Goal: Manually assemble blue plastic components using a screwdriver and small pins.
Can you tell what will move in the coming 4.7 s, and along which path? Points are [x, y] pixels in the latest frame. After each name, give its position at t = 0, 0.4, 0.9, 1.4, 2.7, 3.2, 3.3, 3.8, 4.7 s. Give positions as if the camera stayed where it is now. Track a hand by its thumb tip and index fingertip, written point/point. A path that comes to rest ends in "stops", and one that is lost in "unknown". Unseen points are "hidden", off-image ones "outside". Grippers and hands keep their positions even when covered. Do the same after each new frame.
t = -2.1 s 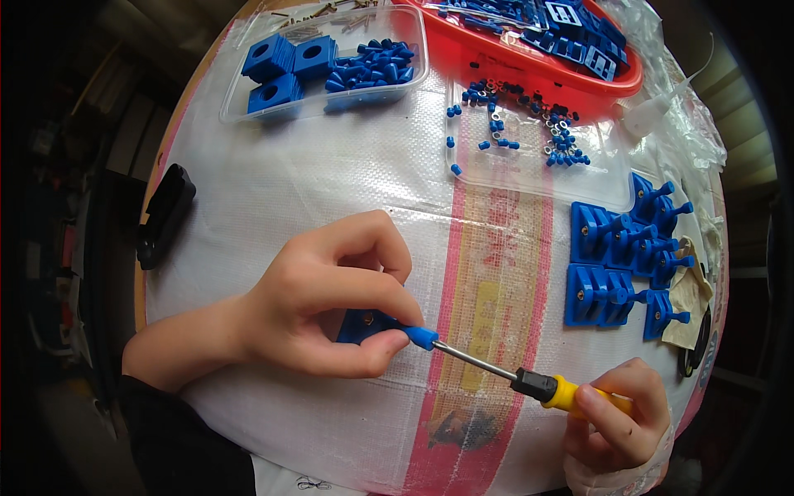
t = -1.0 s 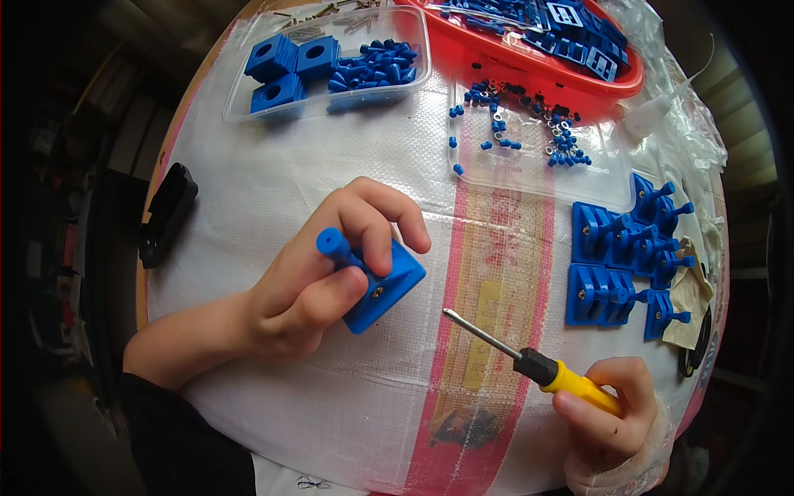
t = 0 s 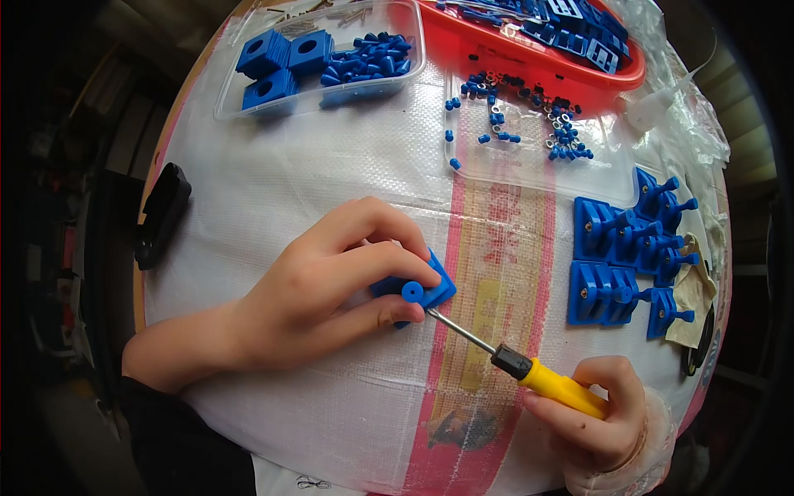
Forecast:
yellow and black screwdriver: [516, 365] [517, 361] [515, 356] [513, 354] [511, 353] [512, 350] [510, 351] [510, 350] [514, 358]
left hand: [416, 327]/[429, 288] [416, 330]/[435, 287] [416, 333]/[430, 285] [415, 336]/[427, 284] [414, 341]/[426, 285] [414, 343]/[426, 286] [413, 343]/[425, 286] [413, 344]/[425, 287] [412, 349]/[427, 291]
right hand: [555, 415]/[531, 401] [555, 415]/[531, 400] [549, 414]/[526, 395] [544, 410]/[522, 392] [545, 410]/[522, 391] [548, 405]/[530, 380] [547, 405]/[530, 378] [553, 403]/[541, 372] [536, 410]/[573, 374]

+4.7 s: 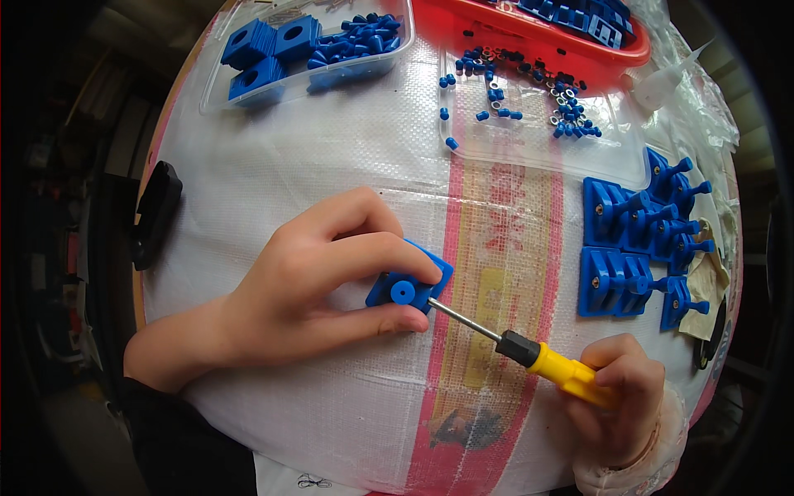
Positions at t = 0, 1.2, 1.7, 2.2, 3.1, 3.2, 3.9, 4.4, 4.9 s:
yellow and black screwdriver: [522, 351] [523, 361] [521, 360] [523, 361] [529, 364] [526, 369] [525, 371] stops
blue plastic bracket with lever: [409, 285] [412, 297] [411, 296] [413, 297] [413, 313] [412, 319] stops
left hand: [413, 344]/[427, 281] [413, 351]/[430, 288] [416, 346]/[429, 291] [416, 349]/[430, 290] [410, 371]/[421, 309] [408, 374]/[422, 313] stops
right hand: [545, 406]/[585, 369] [541, 418]/[586, 379] [546, 409]/[585, 387] [546, 419]/[585, 377] [555, 418]/[585, 369] [551, 417]/[580, 369] [540, 422]/[573, 370] [538, 428]/[574, 383] [538, 423]/[590, 402]

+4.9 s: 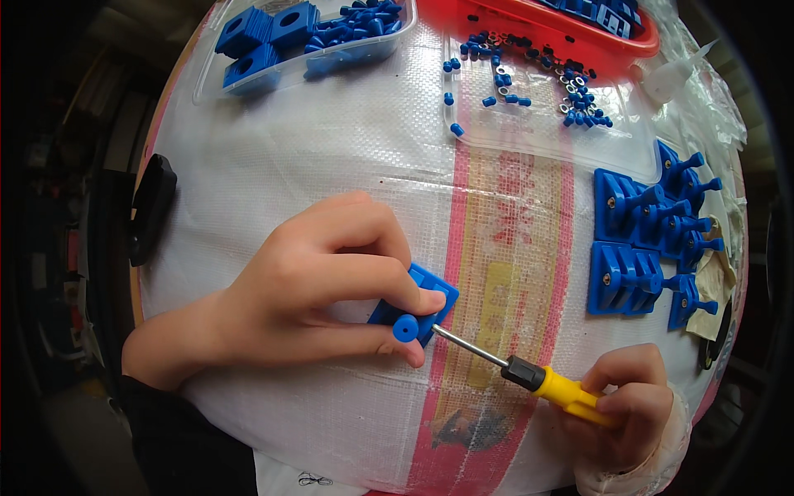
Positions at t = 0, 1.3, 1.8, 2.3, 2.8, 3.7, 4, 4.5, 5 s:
right hand: [543, 423]/[597, 403] [551, 412]/[570, 366] [547, 419]/[591, 392] [541, 437]/[579, 384] [547, 411]/[591, 383] [553, 411]/[588, 373] [541, 418]/[577, 381] [551, 410]/[578, 377] [555, 413]/[573, 394]

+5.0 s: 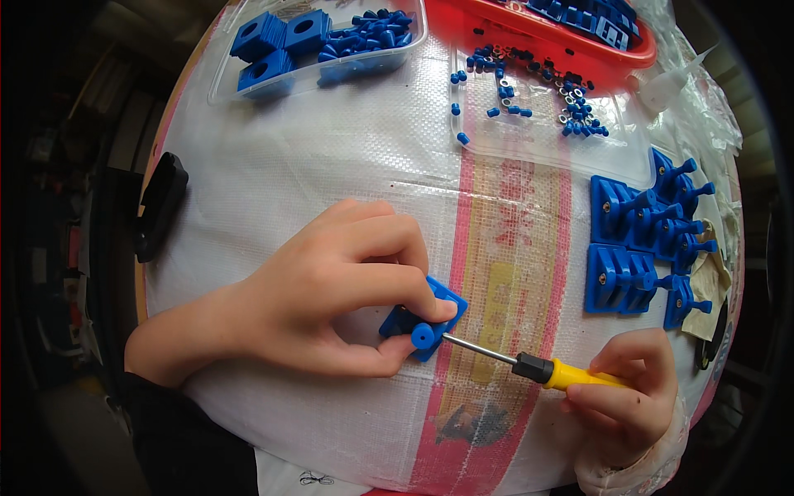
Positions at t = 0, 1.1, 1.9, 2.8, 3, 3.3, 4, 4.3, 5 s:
left hand: [398, 343]/[434, 319] [418, 351]/[419, 314] [416, 350]/[428, 314] [414, 351]/[431, 311] stops
right hand: [556, 410]/[574, 389] [554, 406]/[578, 369] [569, 404]/[571, 400] [556, 413]/[574, 387] [551, 408]/[566, 376] [552, 404]/[582, 383] [551, 413]/[583, 391] [548, 418]/[585, 378] [551, 405]/[570, 370]

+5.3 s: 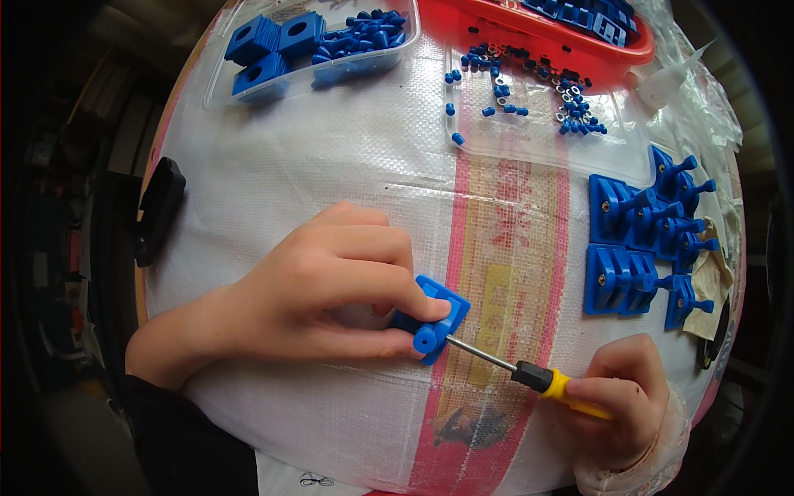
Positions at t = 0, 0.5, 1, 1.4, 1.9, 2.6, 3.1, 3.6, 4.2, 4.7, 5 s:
right hand: [545, 409]/[572, 387] [551, 412]/[575, 367] [550, 421]/[579, 362] [547, 418]/[572, 368] [554, 400]/[564, 379] [547, 408]/[567, 381] [555, 409]/[573, 377] [548, 412]/[558, 397] [566, 408]/[590, 369] [549, 396]/[580, 376] [550, 409]/[588, 382]

